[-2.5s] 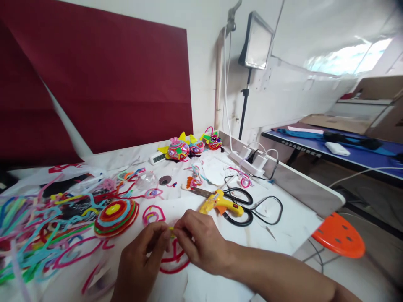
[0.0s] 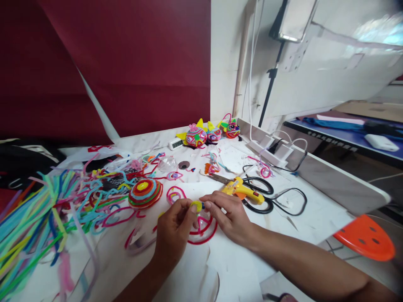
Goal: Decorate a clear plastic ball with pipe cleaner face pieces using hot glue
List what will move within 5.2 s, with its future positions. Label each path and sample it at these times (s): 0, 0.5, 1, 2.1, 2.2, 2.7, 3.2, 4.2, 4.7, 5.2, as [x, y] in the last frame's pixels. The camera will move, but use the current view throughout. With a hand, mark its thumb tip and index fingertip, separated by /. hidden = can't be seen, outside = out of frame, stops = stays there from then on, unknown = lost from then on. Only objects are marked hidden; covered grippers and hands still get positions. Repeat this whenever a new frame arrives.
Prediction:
yellow pipe cleaner coil: [197, 206] [197, 206] [198, 206] [190, 199] [190, 199] [196, 211] [195, 211] [195, 211] [193, 207] [187, 200]
yellow hot glue gun: [239, 189] [239, 189] [239, 189] [235, 188] [236, 188] [235, 188] [235, 188] [236, 182] [233, 177] [231, 193]
left hand: [197, 207]/[195, 211] [198, 208]/[197, 211] [197, 206]/[194, 207] [190, 198]/[187, 196] [190, 198]/[186, 197] [198, 208]/[195, 210] [194, 203]/[195, 202] [197, 216]/[199, 206] [194, 209]/[198, 205] [185, 202]/[188, 198]
right hand: [207, 204]/[199, 203] [203, 206]/[202, 211] [205, 204]/[202, 208] [248, 195]/[250, 197] [248, 194]/[250, 197] [248, 194]/[250, 197] [248, 195]/[249, 196] [250, 188]/[250, 189] [243, 193]/[243, 188] [236, 207]/[235, 198]

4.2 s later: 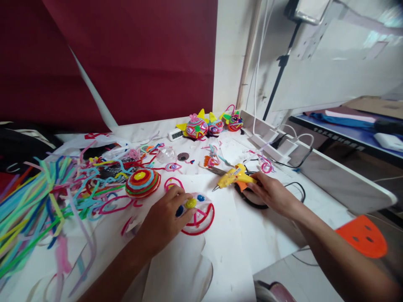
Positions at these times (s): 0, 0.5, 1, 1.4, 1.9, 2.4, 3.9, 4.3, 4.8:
yellow pipe cleaner coil: [191, 203] [189, 199] [183, 192] stops
yellow hot glue gun: [236, 176] [232, 170] [229, 187] [225, 190] [223, 191] stops
left hand: [193, 208]/[195, 198] [190, 202]/[195, 198] [181, 194]/[185, 190] [181, 194]/[185, 191] [180, 195]/[186, 192] stops
right hand: [249, 183]/[249, 184] [242, 187]/[242, 182] [234, 201]/[233, 192] [231, 203]/[229, 196] [228, 203]/[230, 200] stops

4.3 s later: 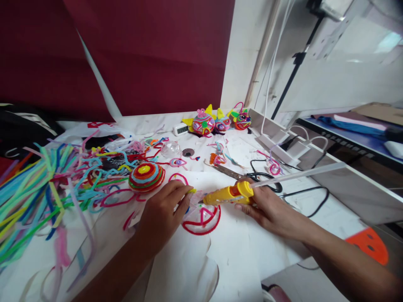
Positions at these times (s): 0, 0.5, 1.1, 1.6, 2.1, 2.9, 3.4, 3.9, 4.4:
yellow pipe cleaner coil: [192, 190] [193, 191] [193, 192] [193, 192] [194, 194] [199, 198] [201, 201] stops
yellow hot glue gun: [232, 194] [233, 193] [233, 193] [234, 193] [235, 191] [244, 177] [245, 176] [248, 176] [250, 176]
left hand: [189, 194]/[193, 189] [189, 194]/[193, 189] [190, 195]/[194, 190] [189, 196]/[194, 190] [191, 196]/[196, 192] [196, 201]/[201, 195] [196, 205]/[204, 197] [195, 205]/[202, 194] [195, 204]/[199, 197]
right hand: [240, 205]/[239, 201] [241, 204]/[242, 201] [241, 203]/[240, 199] [240, 205]/[240, 199] [239, 204]/[238, 195] [248, 191]/[248, 190] [247, 189]/[249, 186] [251, 187]/[252, 185] [253, 183]/[255, 173]

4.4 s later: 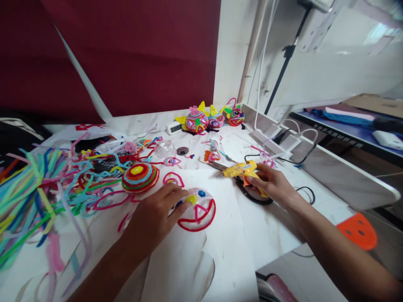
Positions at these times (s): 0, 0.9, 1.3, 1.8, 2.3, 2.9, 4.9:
left hand: [188, 202]/[192, 194] [190, 203]/[196, 195] [190, 202]/[196, 196] [188, 201]/[196, 197] [186, 201]/[197, 197] [180, 219]/[195, 206] [191, 223]/[200, 201]
right hand: [245, 178]/[248, 168] [247, 182]/[251, 169] [226, 206]/[209, 199] [207, 210]/[193, 203] stops

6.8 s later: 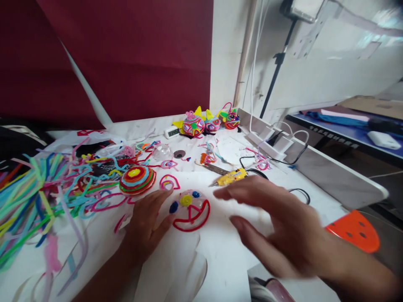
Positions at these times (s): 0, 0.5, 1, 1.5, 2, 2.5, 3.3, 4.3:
yellow pipe cleaner coil: [186, 200] [186, 201] [186, 201] [191, 204] [191, 207] [193, 210] [195, 215] [193, 213]
clear plastic ball with pipe cleaner face: [190, 210] [189, 210] [188, 210] [187, 208] [185, 209] [186, 211] [186, 217] [184, 216]
left hand: [170, 214]/[172, 194] [181, 231]/[174, 197] [179, 228]/[172, 192] [179, 228]/[170, 193] [168, 202]/[168, 193] [170, 207]/[167, 193] [172, 209]/[168, 193] [170, 206]/[164, 188]

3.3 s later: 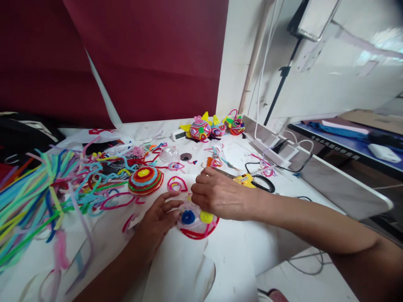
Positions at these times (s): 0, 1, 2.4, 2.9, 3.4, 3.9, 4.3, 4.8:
yellow pipe cleaner coil: [207, 216] [204, 215] [203, 217] [201, 219] [203, 221] [200, 219] [200, 217] [195, 198]
clear plastic ball with pipe cleaner face: [198, 218] [196, 217] [198, 213] [198, 213] [200, 216] [197, 216] [198, 214] [196, 198]
left hand: [184, 209]/[178, 194] [183, 206]/[175, 189] [183, 209]/[176, 190] [182, 208]/[176, 189] [182, 210]/[182, 196] [203, 230]/[187, 196] [205, 233]/[186, 196] [180, 190]/[178, 187]
right hand: [192, 203]/[201, 204] [193, 204]/[197, 199] [198, 229]/[203, 182] [205, 236]/[209, 184] [209, 242]/[212, 199] [209, 235]/[212, 199] [210, 233]/[211, 198] [213, 212]/[212, 174]

